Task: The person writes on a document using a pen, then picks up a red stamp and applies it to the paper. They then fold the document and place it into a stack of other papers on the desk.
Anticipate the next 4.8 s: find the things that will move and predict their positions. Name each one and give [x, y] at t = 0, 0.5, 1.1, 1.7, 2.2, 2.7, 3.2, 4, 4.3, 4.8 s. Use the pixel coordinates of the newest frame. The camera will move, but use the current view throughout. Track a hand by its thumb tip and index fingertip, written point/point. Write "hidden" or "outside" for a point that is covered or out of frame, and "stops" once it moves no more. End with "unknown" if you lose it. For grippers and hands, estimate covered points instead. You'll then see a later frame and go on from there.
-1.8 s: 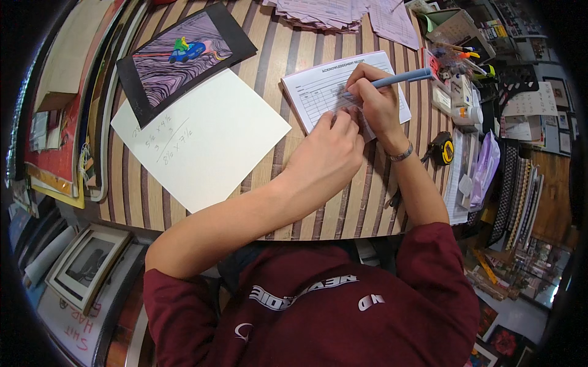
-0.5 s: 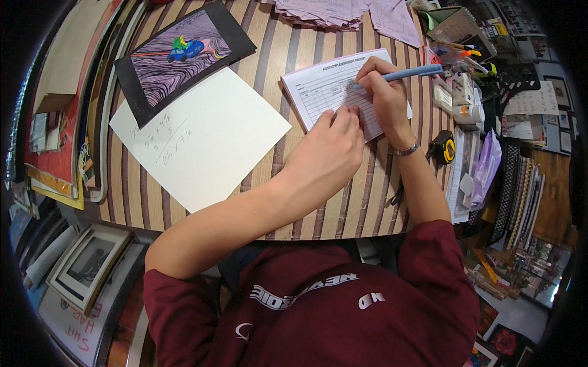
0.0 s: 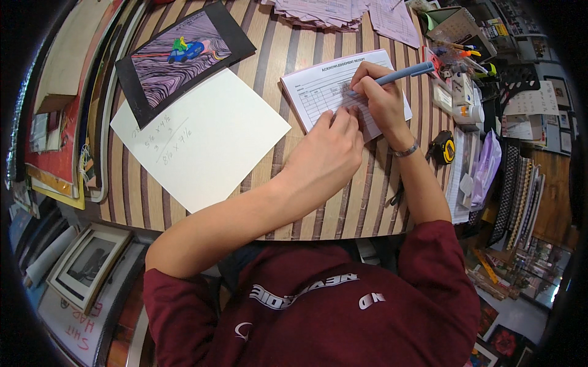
blue pen: [395, 75] [398, 75] [398, 77] [407, 70] [403, 78] [400, 76] stops
right hand: [358, 83]/[357, 89] [360, 82]/[357, 88] [362, 83]/[360, 90] [371, 67]/[366, 68] [368, 80]/[364, 86] stops

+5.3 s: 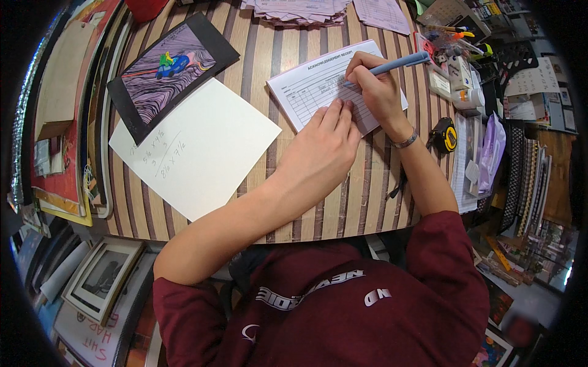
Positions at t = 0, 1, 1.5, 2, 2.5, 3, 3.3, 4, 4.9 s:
blue pen: [388, 67] [390, 68] [391, 68] [435, 59] [407, 63] [397, 60] stops
left hand: [340, 144]/[346, 118] [338, 144]/[346, 117] [339, 144]/[347, 117] [334, 147]/[345, 118] [360, 139]/[364, 121] [366, 134]/[371, 121] stops
right hand: [355, 74]/[353, 81] [356, 72]/[357, 81] [358, 72]/[357, 80] [410, 42]/[405, 40] [369, 63]/[366, 68] [365, 67]/[362, 74] [364, 67]/[361, 75] [365, 67]/[362, 75] [366, 66]/[367, 74]

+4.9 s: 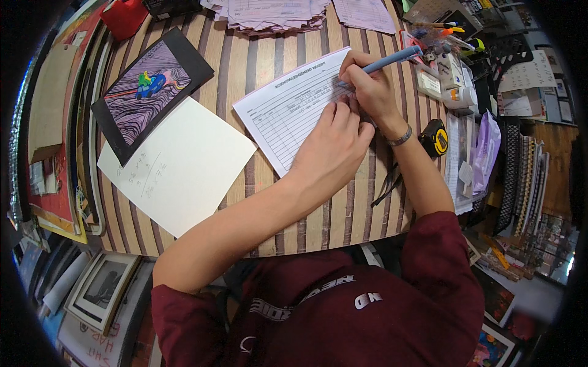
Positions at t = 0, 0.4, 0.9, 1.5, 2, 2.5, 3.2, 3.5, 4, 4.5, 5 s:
blue pen: [379, 64] [381, 65] [391, 64] [388, 64] [387, 64] [390, 64] [389, 65] [405, 57] [361, 74] [351, 79] [349, 78]
left hand: [350, 142]/[354, 131] [348, 144]/[352, 131] [351, 139]/[351, 122] [354, 135]/[353, 123] [353, 135]/[354, 123] [354, 135]/[354, 122] [354, 135]/[355, 122] [349, 140]/[353, 120] [322, 153]/[320, 130] [322, 161]/[320, 146] [323, 163]/[321, 152]
right hand: [347, 71]/[349, 79] [347, 69]/[349, 79] [360, 67]/[355, 71] [357, 71]/[354, 76] [355, 71]/[354, 76] [358, 69]/[356, 75] [359, 69]/[356, 75] [379, 47]/[373, 47] [324, 73]/[318, 66] [315, 91]/[313, 97] [313, 93]/[314, 101]

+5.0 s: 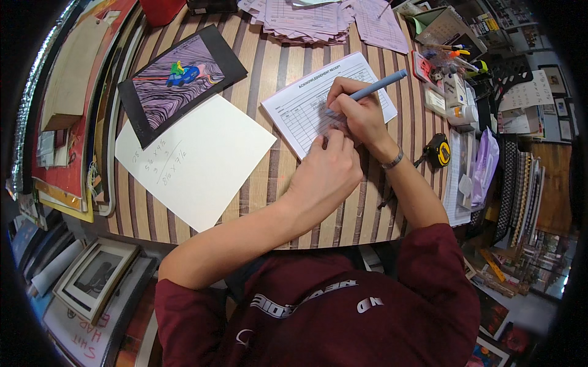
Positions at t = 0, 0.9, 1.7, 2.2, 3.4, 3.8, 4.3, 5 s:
blue pen: [368, 90] [366, 90] [366, 92] [367, 92] [382, 86] [371, 89] [373, 90] [376, 87]
left hand: [340, 165]/[338, 155] [341, 165]/[339, 157] [340, 165]/[338, 158] [339, 165]/[337, 157] [338, 160]/[340, 144] [338, 163]/[339, 145] [337, 164]/[339, 145] [337, 162]/[340, 140]
right hand: [335, 100]/[335, 108] [334, 105]/[332, 109] [335, 105]/[333, 110] [336, 104]/[334, 108] [349, 93]/[348, 101] [340, 97]/[342, 104] stops

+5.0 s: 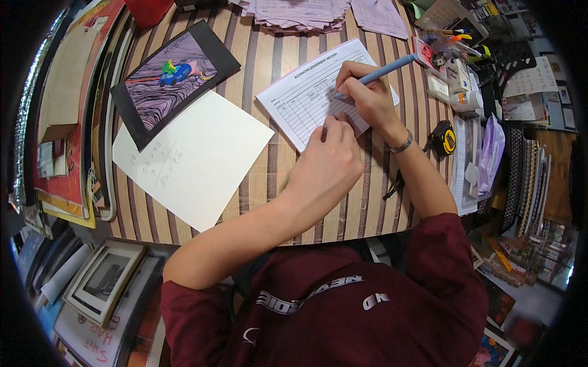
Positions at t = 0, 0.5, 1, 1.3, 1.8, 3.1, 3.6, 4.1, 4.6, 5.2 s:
left hand: [339, 153]/[341, 130] [338, 153]/[341, 130] [337, 155]/[340, 130] [337, 153]/[340, 128] [336, 153]/[342, 126] [339, 151]/[339, 144] [337, 152]/[340, 144] [339, 151]/[339, 142] [338, 151]/[340, 141] [337, 148]/[341, 132]

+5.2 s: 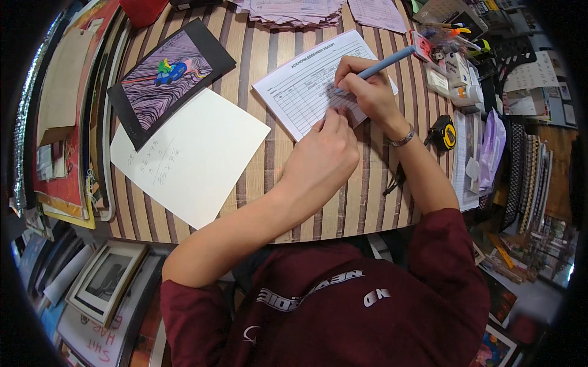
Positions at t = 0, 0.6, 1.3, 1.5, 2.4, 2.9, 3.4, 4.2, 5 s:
blue pen: [376, 69] [373, 69] [375, 69] [376, 69] [392, 54] [419, 85] [400, 65] [395, 66] [413, 81]
white receipt pad: [324, 86] [324, 86] [324, 86] [324, 86] [324, 88] [323, 95] [320, 100] stops
left hand: [336, 144]/[339, 127] [338, 148]/[340, 120] [335, 145]/[339, 126] [339, 147]/[340, 119] [334, 144]/[343, 118] [323, 166]/[328, 146] [358, 137]/[362, 118] [355, 139]/[365, 114] [353, 135]/[371, 109]
right hand: [343, 79]/[343, 86] [343, 79]/[344, 88] [345, 78]/[346, 87] [345, 78]/[347, 86] [366, 56]/[362, 59] [397, 58]/[385, 52] [369, 57]/[364, 51] [366, 71]/[363, 75] [383, 84]/[381, 87]

